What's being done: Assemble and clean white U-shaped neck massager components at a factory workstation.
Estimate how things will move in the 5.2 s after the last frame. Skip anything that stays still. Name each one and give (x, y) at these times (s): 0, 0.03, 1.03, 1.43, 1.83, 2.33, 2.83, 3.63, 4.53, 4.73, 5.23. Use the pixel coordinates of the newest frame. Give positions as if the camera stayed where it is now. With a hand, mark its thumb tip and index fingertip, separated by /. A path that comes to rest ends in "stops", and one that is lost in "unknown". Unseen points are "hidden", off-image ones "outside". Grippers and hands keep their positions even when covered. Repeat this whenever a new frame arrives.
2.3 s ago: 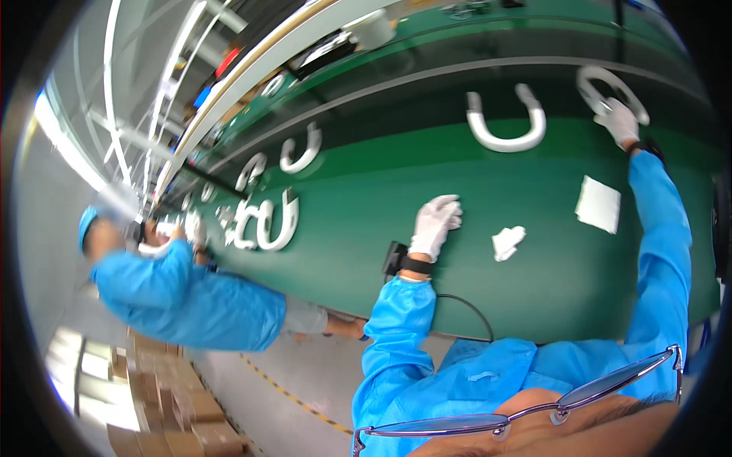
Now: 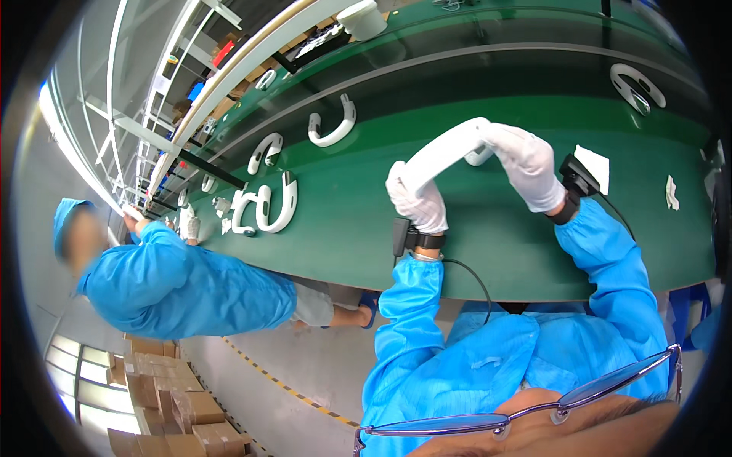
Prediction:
white U-shaped neck massager: (452, 145) (450, 151) (480, 157) (477, 157) (477, 151) (481, 153) (485, 147) (513, 155) (512, 152) (511, 154) (500, 150)
left hand: (417, 169)/(398, 166) (422, 169)/(401, 164) (476, 200)/(458, 194) (474, 202)/(462, 199) (478, 202)/(463, 194) (483, 201)/(464, 194) (487, 198)/(474, 194) (519, 204)/(504, 204) (515, 206)/(498, 193) (512, 209)/(495, 198) (505, 210)/(490, 198)
right hand: (491, 151)/(482, 138) (483, 150)/(474, 135) (465, 219)/(460, 205) (465, 213)/(460, 206) (471, 189)/(467, 182) (485, 188)/(482, 174) (479, 191)/(478, 182) (516, 197)/(512, 186) (522, 213)/(512, 197) (512, 237)/(497, 225) (517, 190)/(504, 172)

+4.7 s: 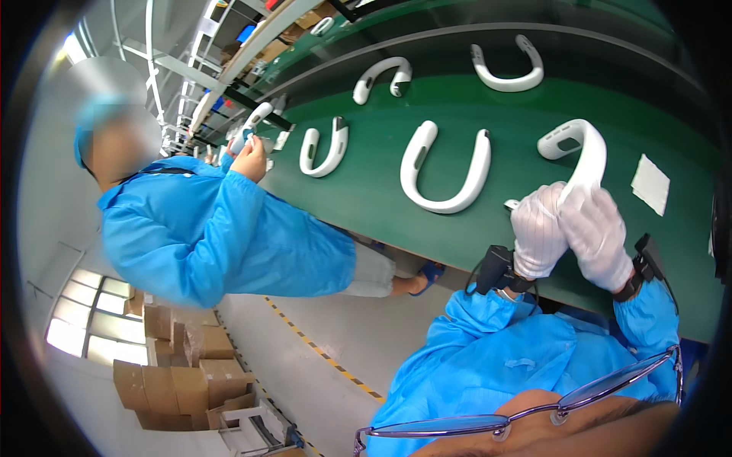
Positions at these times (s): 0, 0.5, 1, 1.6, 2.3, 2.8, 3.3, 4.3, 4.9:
white U-shaped neck massager: (589, 152) (578, 144) (582, 166) (556, 164) (544, 169) (518, 183) (520, 199) (513, 204) (555, 203)
left hand: (577, 205)/(564, 189) (568, 203)/(558, 187) (576, 204)/(564, 187) (548, 201)/(531, 189) (540, 198)/(527, 184) (491, 196)/(476, 175) (479, 213)/(458, 207) (482, 170)/(519, 172) (520, 176)/(550, 187)
right hand: (572, 232)/(562, 217) (585, 187)/(577, 166) (594, 180)/(586, 159) (580, 174)/(567, 161) (576, 168)/(567, 147) (563, 187)/(552, 168) (573, 169)/(578, 139) (539, 225)/(534, 211) (538, 243)/(532, 233)

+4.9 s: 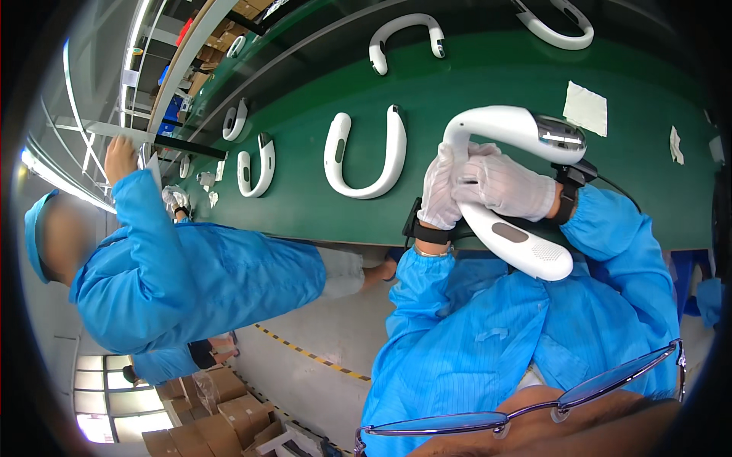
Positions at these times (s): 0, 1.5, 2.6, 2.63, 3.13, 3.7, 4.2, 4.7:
white U-shaped neck massager: (480, 160) (489, 179) (485, 118) (488, 116) (500, 105) (397, 22) (470, 6) (586, 31)
small crumpled white wiping cloth: hidden (494, 225) (549, 157) (550, 147) (531, 108) (579, 172) hidden hidden
left hand: (435, 144)/(472, 145) (425, 145)/(466, 148) (442, 106)/(450, 121) (441, 106)/(451, 123) (451, 118)/(453, 117) (385, 11)/(382, 2) outside (546, 135)/(543, 122)
right hand: (472, 205)/(464, 197) (508, 231)/(494, 227) (559, 164)/(545, 157) (559, 153)/(546, 144) (534, 108)/(534, 106) (589, 175)/(581, 170) unknown

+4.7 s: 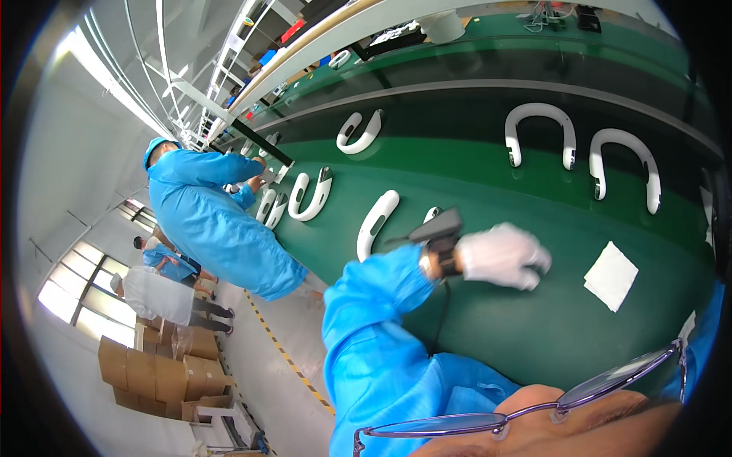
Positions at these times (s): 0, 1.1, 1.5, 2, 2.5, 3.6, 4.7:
white U-shaped neck massager: hidden (514, 251) (516, 244) (521, 235) (531, 251) (539, 247) (516, 221)
small crumpled white wiping cloth: hidden (518, 338) (485, 319) (476, 330) (494, 313) hidden hidden
left hand: (531, 279)/(539, 262) (448, 268)/(507, 254) (454, 260)/(511, 262) (466, 251)/(520, 263) (487, 253)/(530, 260) (489, 239)/(538, 258) (497, 238)/(522, 240)
right hand: (713, 231)/(715, 233) (524, 343)/(518, 336) (497, 331)/(484, 327) (486, 333)/(479, 325) (504, 314)/(498, 315) (479, 359)/(474, 345) (490, 329)/(487, 317)

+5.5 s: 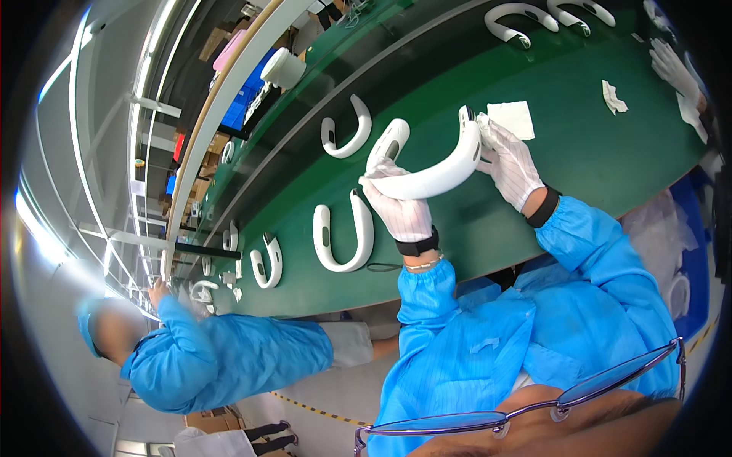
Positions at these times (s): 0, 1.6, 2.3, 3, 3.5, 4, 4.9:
white U-shaped neck massager: (432, 171) (428, 172) (433, 175) (462, 154) (463, 158) (462, 157) (458, 152)
small crumpled white wiping cloth: hidden (444, 132) (443, 135) (466, 147) (454, 138) (470, 146) (457, 110)
left hand: (358, 174)/(372, 158) (419, 176)/(410, 170) (420, 181)/(411, 171) (456, 187)/(466, 174) (468, 192)/(481, 181) (473, 195)/(482, 184) (463, 191)/(468, 175)
right hand: (483, 126)/(472, 120) (444, 136)/(453, 133) (448, 137)/(456, 135) (466, 145)/(465, 136) (458, 154)/(456, 144) (477, 160)/(472, 137) (465, 125)/(461, 112)

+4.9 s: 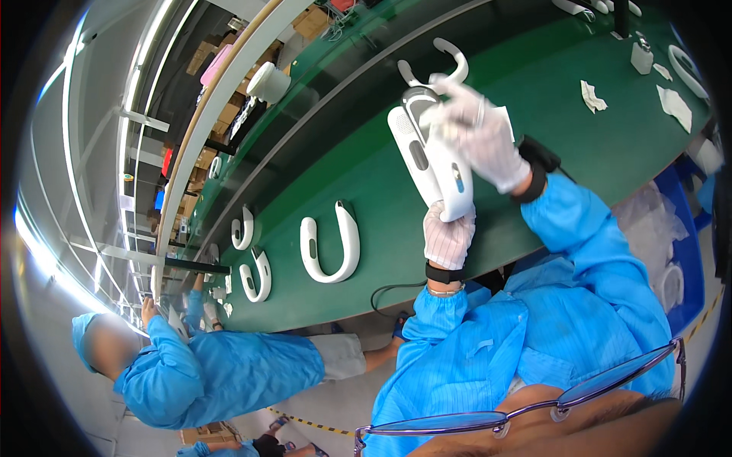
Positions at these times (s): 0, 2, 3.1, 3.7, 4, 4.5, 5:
white U-shaped neck massager: (437, 160) (435, 176) (386, 61) (365, 85) stops
white U-shaped neck massager: (436, 69) (436, 69) (495, 29) (462, 21) (397, 182) (377, 246) (380, 242)
small crumpled white wiping cloth: (432, 119) (423, 168) hidden hidden hidden (451, 235) (389, 224)
left hand: (445, 199)/(449, 182) (413, 165)/(430, 155) (394, 43)/(390, 43) (449, 175)/(435, 153) (379, 206)/(382, 182) (351, 239)/(361, 221) (359, 240)/(374, 212)
right hand: (441, 133)/(437, 121) (429, 175)/(423, 168) (504, 49)/(507, 50) (484, 38)/(487, 38) (470, 200)/(461, 195) (451, 236)/(447, 230) (394, 232)/(392, 222)

